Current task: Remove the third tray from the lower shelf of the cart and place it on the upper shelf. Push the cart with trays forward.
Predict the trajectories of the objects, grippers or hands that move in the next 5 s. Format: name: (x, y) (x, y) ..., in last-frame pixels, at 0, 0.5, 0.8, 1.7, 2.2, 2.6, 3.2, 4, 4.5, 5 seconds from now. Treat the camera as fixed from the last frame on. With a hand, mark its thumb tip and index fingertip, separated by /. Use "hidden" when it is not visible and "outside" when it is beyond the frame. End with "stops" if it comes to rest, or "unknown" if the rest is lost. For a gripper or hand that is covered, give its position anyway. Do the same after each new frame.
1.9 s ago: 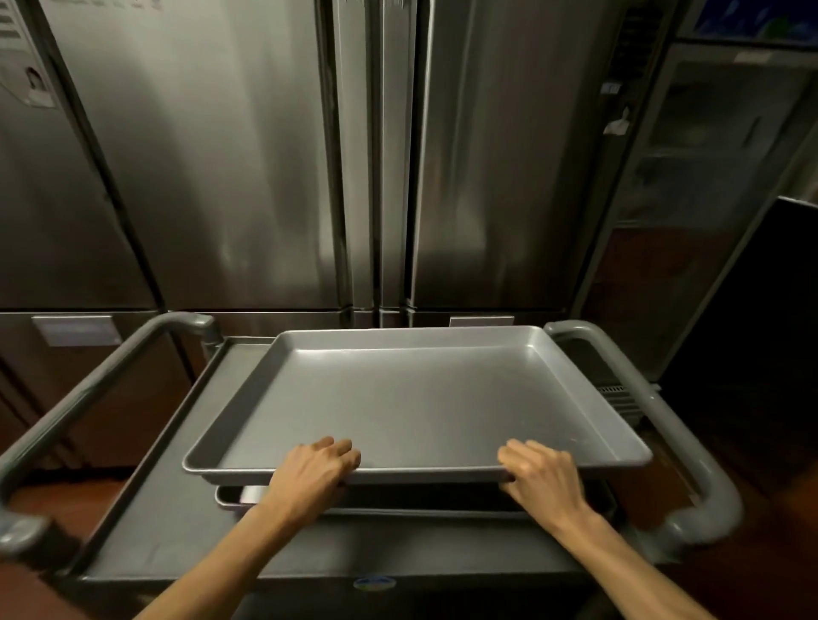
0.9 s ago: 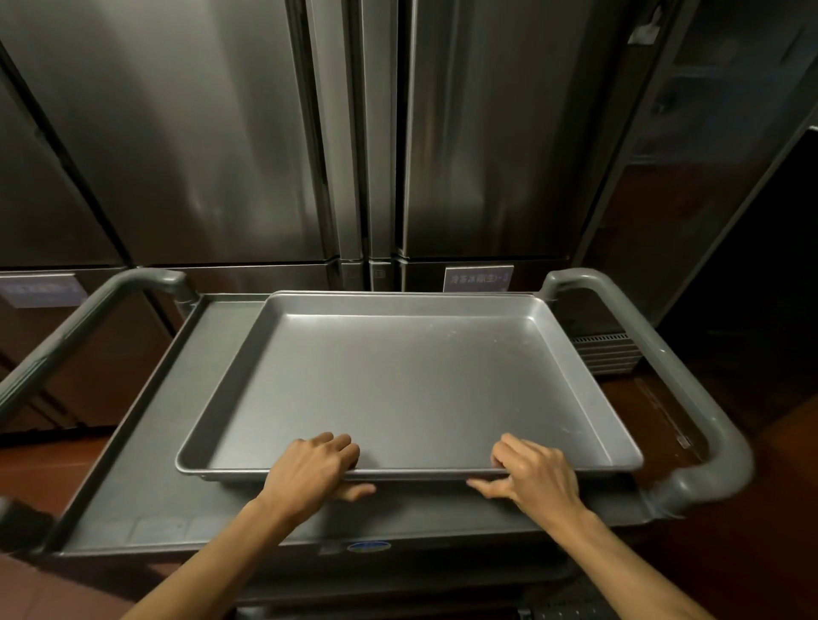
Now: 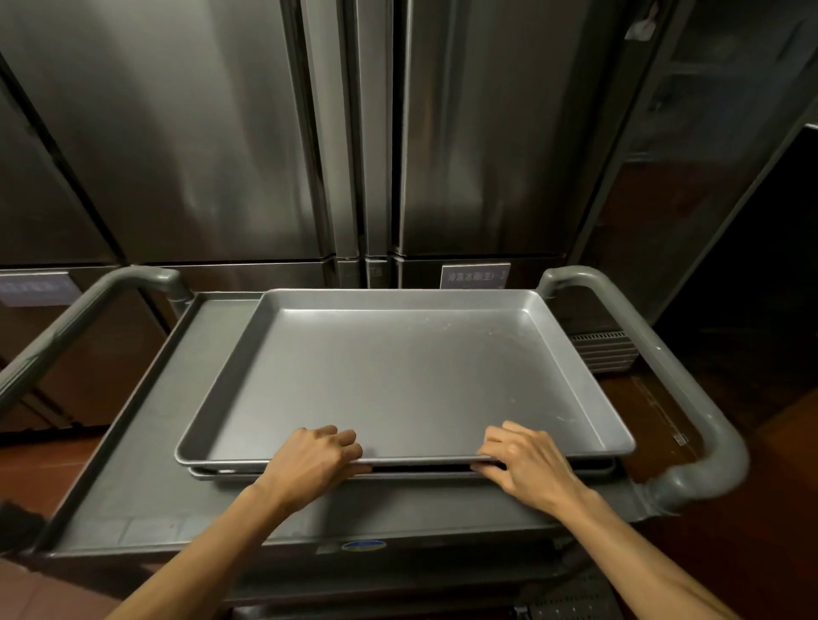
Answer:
silver metal baking tray: (404, 376) (401, 382) (401, 382) (372, 383) (362, 386) stops
left hand: (354, 478)/(336, 470) (370, 493)/(351, 474) (332, 487)/(342, 478) (366, 500)/(349, 464) (467, 436)/(451, 416) (506, 373)/(491, 356) (606, 374)/(574, 364) (673, 322)/(646, 326) (719, 318)/(696, 321) (663, 374)/(660, 390)
right hand: (474, 468)/(487, 464) (464, 491)/(467, 466) (479, 494)/(481, 480) (432, 488)/(437, 455) (505, 422)/(497, 388) (541, 368)/(531, 339) (599, 348)/(574, 327) (644, 299)/(617, 293) (685, 285)/(650, 286) (625, 329)/(617, 320)

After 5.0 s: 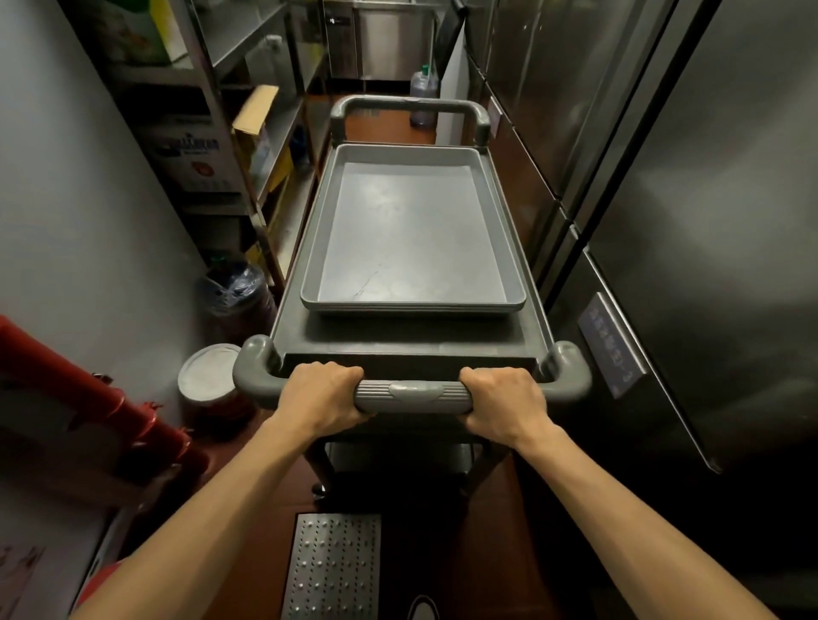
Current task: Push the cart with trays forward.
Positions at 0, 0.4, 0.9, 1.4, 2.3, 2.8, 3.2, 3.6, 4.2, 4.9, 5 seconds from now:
silver metal baking tray: (412, 226) (410, 219) (404, 193) (401, 157) (402, 109) (397, 90) (393, 76) (388, 65) (384, 53) (383, 43) (382, 41)
gray utility cart: (412, 260) (410, 252) (405, 224) (403, 188) (403, 137) (399, 116) (394, 102) (388, 89) (386, 76) (383, 65) (383, 63)
left hand: (376, 410)/(354, 390) (367, 391)/(347, 373) (384, 321)/(366, 308) (380, 240)/(369, 233) (387, 147)/(380, 143) (388, 116)/(381, 113) (379, 96)/(374, 94) (377, 80)/(372, 78) (372, 65)/(367, 61) (370, 52)/(365, 48) (370, 50)/(366, 46)
right hand: (461, 411)/(471, 395) (458, 391)/(468, 380) (459, 318)/(467, 307) (443, 241)/(449, 233) (433, 147)/(439, 141) (427, 116)/(432, 110) (416, 97)/(420, 90) (410, 82)/(414, 77) (403, 65)/(406, 60) (396, 52)/(400, 48) (397, 50)/(400, 46)

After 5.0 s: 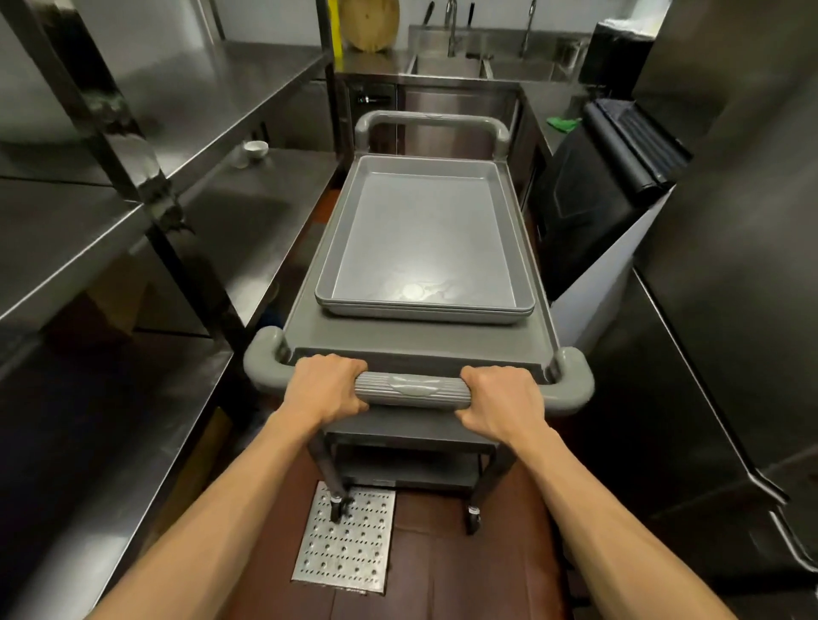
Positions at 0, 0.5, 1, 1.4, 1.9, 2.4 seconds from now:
silver metal baking tray: (426, 233) (430, 180) (431, 143) (438, 124) (441, 108) (427, 97)
gray utility cart: (424, 263) (430, 205) (430, 166) (438, 144) (440, 126) (427, 114)
left hand: (368, 403)/(357, 382) (386, 315)/(376, 300) (394, 259)/(386, 248) (405, 225)/(397, 216) (412, 199)/(404, 191) (409, 182)/(400, 175)
right hand: (460, 410)/(474, 394) (461, 318)/(472, 308) (457, 264)/(468, 254) (460, 231)/(468, 222) (466, 204)/(471, 195) (454, 189)/(460, 179)

